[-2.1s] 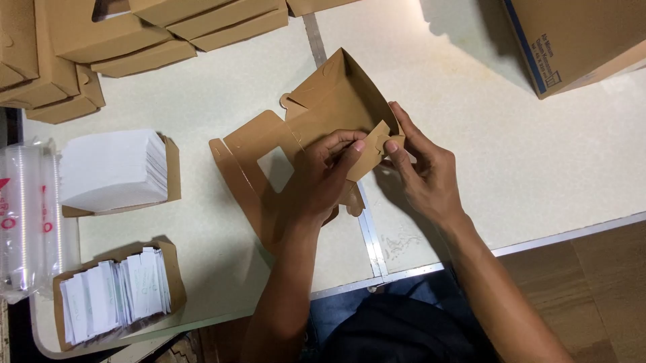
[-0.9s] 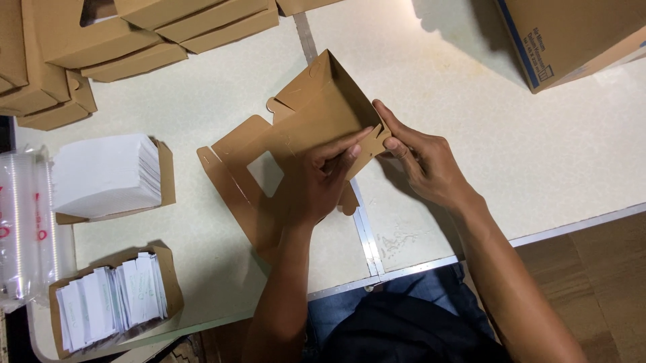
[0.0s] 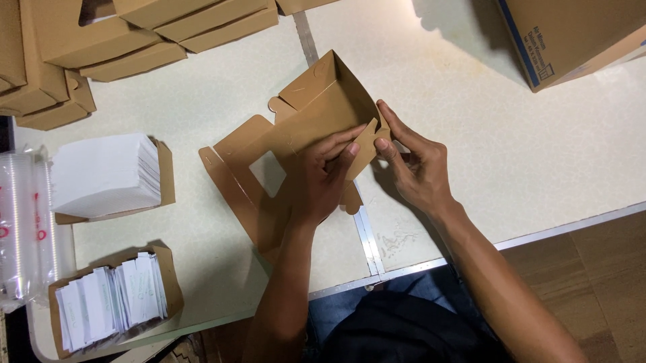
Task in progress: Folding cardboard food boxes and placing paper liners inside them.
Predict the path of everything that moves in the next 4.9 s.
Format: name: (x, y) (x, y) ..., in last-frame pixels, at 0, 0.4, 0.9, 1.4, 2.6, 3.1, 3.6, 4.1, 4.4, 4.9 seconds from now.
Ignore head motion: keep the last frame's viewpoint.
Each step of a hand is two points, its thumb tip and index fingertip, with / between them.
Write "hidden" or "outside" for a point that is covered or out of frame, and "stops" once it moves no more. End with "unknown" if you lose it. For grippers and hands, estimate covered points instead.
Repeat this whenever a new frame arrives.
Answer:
left hand: (355, 140)/(366, 121) (355, 145)/(365, 128) (341, 142)/(350, 124) (345, 143)/(354, 126) (357, 150)/(367, 126) (355, 151)/(364, 126) (362, 159)/(380, 132) (366, 160)/(385, 139) (309, 189)/(309, 158) (337, 229)/(322, 221)
right hand: (381, 143)/(384, 107) (382, 134)/(384, 102) (377, 148)/(375, 135) (373, 144)/(369, 136) (387, 130)/(391, 117) (377, 136)/(381, 119) (376, 157)/(378, 118) (378, 160)/(380, 127) (393, 155)/(400, 119) (411, 169)/(411, 160)

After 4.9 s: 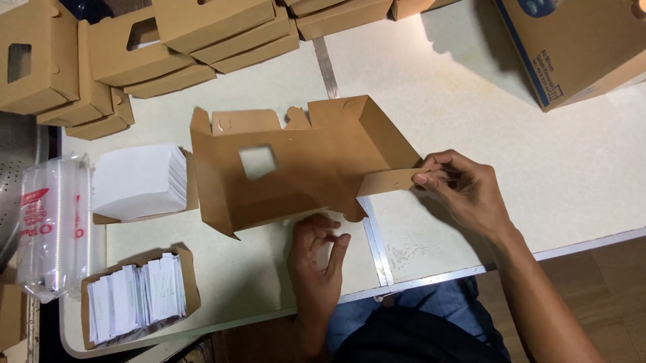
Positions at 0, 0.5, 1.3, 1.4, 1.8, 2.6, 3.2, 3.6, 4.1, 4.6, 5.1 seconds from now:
brown cardboard food box with window lid: (303, 164) (364, 130) (387, 143) (396, 143) (382, 147) (398, 143) (370, 151) (369, 153) (374, 152) (380, 154) (382, 153)
left hand: (346, 236)/(332, 228) (353, 196)/(334, 182) (377, 190)/(346, 161) (379, 190)/(355, 161) (374, 178)/(343, 151) (375, 183)/(343, 171) (381, 191)/(376, 169) (374, 197)/(377, 185) (369, 207)/(377, 195) (366, 220)/(378, 208) (368, 219)/(380, 208)
right hand: (417, 181)/(418, 172) (389, 206)/(379, 186) (394, 198)/(388, 187) (397, 192)/(389, 181) (399, 193)/(393, 190) (399, 186)/(395, 187) (407, 183)/(400, 187) (401, 186)/(395, 192) (400, 189)/(393, 197) (403, 197)/(397, 206) (404, 194)/(394, 205)

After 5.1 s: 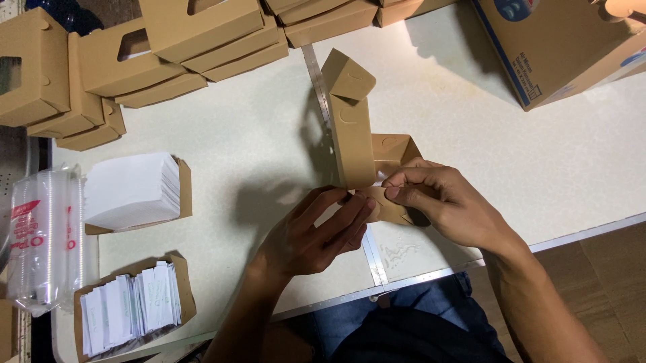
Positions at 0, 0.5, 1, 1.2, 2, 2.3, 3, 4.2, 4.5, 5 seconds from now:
brown cardboard food box with window lid: (371, 154) (379, 153) (379, 155) (370, 160) (356, 189) (375, 170) (387, 140) (402, 186) stops
left hand: (360, 219)/(371, 208) (360, 214)/(369, 215) (359, 210)/(364, 208) (351, 226)/(308, 167) (303, 199)/(297, 162) (383, 204)/(350, 167) (374, 172)/(366, 165) (397, 200)/(372, 190) (367, 187)/(363, 191) (369, 182)/(361, 193)
right hand: (394, 193)/(385, 204) (386, 202)/(382, 191) (377, 210)/(373, 185) (379, 224)/(378, 217) (392, 202)/(386, 195) (382, 182)/(361, 168) (431, 180)/(394, 156) (401, 176)/(388, 161) (400, 178)/(388, 167) (402, 174)/(391, 166)

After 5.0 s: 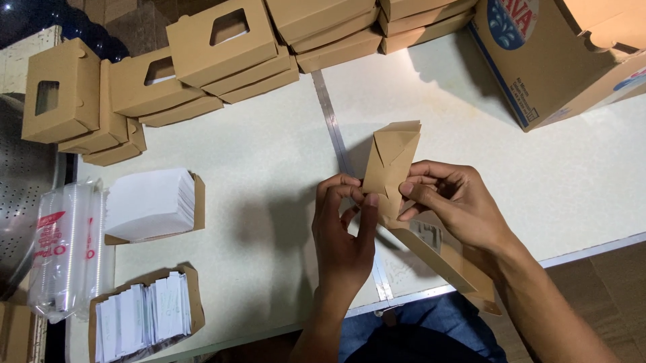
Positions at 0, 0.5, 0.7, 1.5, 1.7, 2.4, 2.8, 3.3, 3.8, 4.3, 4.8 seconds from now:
brown cardboard food box with window lid: (401, 202) (404, 203) (405, 201) (405, 190) (402, 189) (363, 181) (356, 178) (353, 177) (363, 182) (362, 181) (342, 186)
left hand: (371, 196)/(363, 206) (369, 193)/(362, 204) (372, 191)/(361, 200) (351, 192)/(354, 192) (352, 192)/(351, 191) (336, 211)/(327, 175) (324, 218)/(311, 181) (325, 226)/(306, 186) (321, 214)/(307, 177) (329, 212)/(311, 177) (215, 225)/(247, 182)
right hand: (402, 189)/(391, 181) (401, 196)/(390, 190) (399, 196)/(387, 188) (380, 198)/(369, 177) (385, 198)/(370, 179) (361, 205)/(346, 205) (348, 211)/(349, 232) (345, 213)/(330, 194) (361, 201)/(358, 233) (351, 207)/(362, 232) (396, 234)/(368, 231)

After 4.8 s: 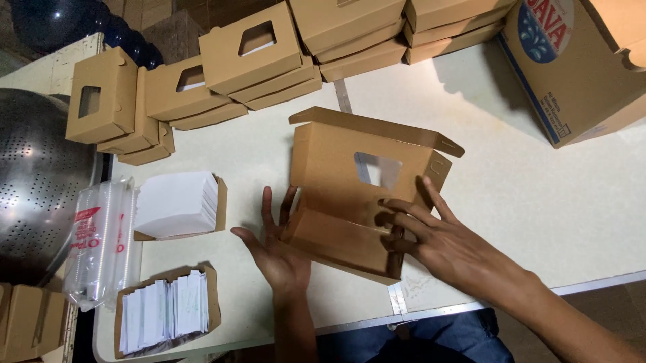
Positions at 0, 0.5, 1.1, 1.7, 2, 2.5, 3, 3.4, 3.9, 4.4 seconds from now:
brown cardboard food box with window lid: (358, 197) (363, 225) (344, 239) (342, 222) (332, 215) (332, 211) (329, 202) (330, 202) (338, 202) (343, 214)
left hand: (234, 230)/(267, 188) (316, 226)/(319, 217) (390, 259)/(350, 258) (385, 230)/(379, 225) (387, 218)/(384, 215) (387, 221)/(385, 208) (389, 222)/(387, 213) (390, 225)/(387, 213) (383, 233)/(385, 218) (376, 233)/(377, 235)
right hand: (412, 248)/(383, 243) (449, 193)/(445, 168) (412, 219)/(421, 209) (410, 221)/(408, 209) (400, 219)/(398, 210) (398, 220)/(395, 210) (400, 224)/(396, 215) (403, 224)/(399, 213) (407, 222)/(408, 211) (401, 234)/(402, 224)

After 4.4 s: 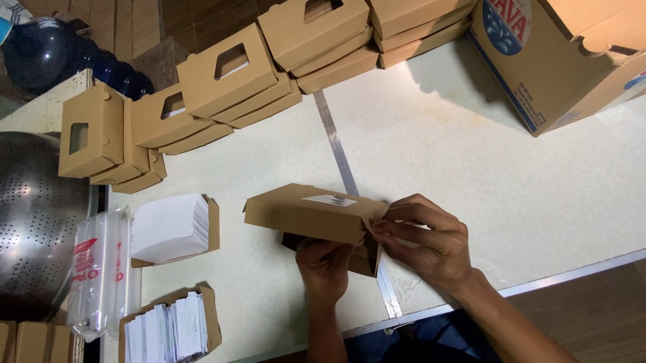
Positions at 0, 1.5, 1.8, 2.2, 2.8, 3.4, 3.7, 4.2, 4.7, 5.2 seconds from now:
brown cardboard food box with window lid: (321, 222) (344, 211) (364, 218) (372, 223) (382, 215) (396, 201) (403, 196) (407, 194) stops
left hand: (357, 237)/(358, 239) (303, 287)/(329, 293) (323, 236)/(305, 202) (331, 219)/(328, 207) (339, 228)/(338, 215) (334, 222)/(333, 209) (345, 217)/(347, 208) (359, 220)/(354, 210) (361, 222)/(356, 211) (366, 225)/(359, 211)
right hand: (376, 237)/(375, 227) (413, 166)/(413, 154) (419, 152)/(415, 147) (415, 209)/(405, 224) (370, 212)/(373, 207) (370, 217)/(372, 208) (368, 209)/(375, 206) (371, 212)/(377, 212) (371, 216)/(379, 214) (376, 221)/(373, 216)

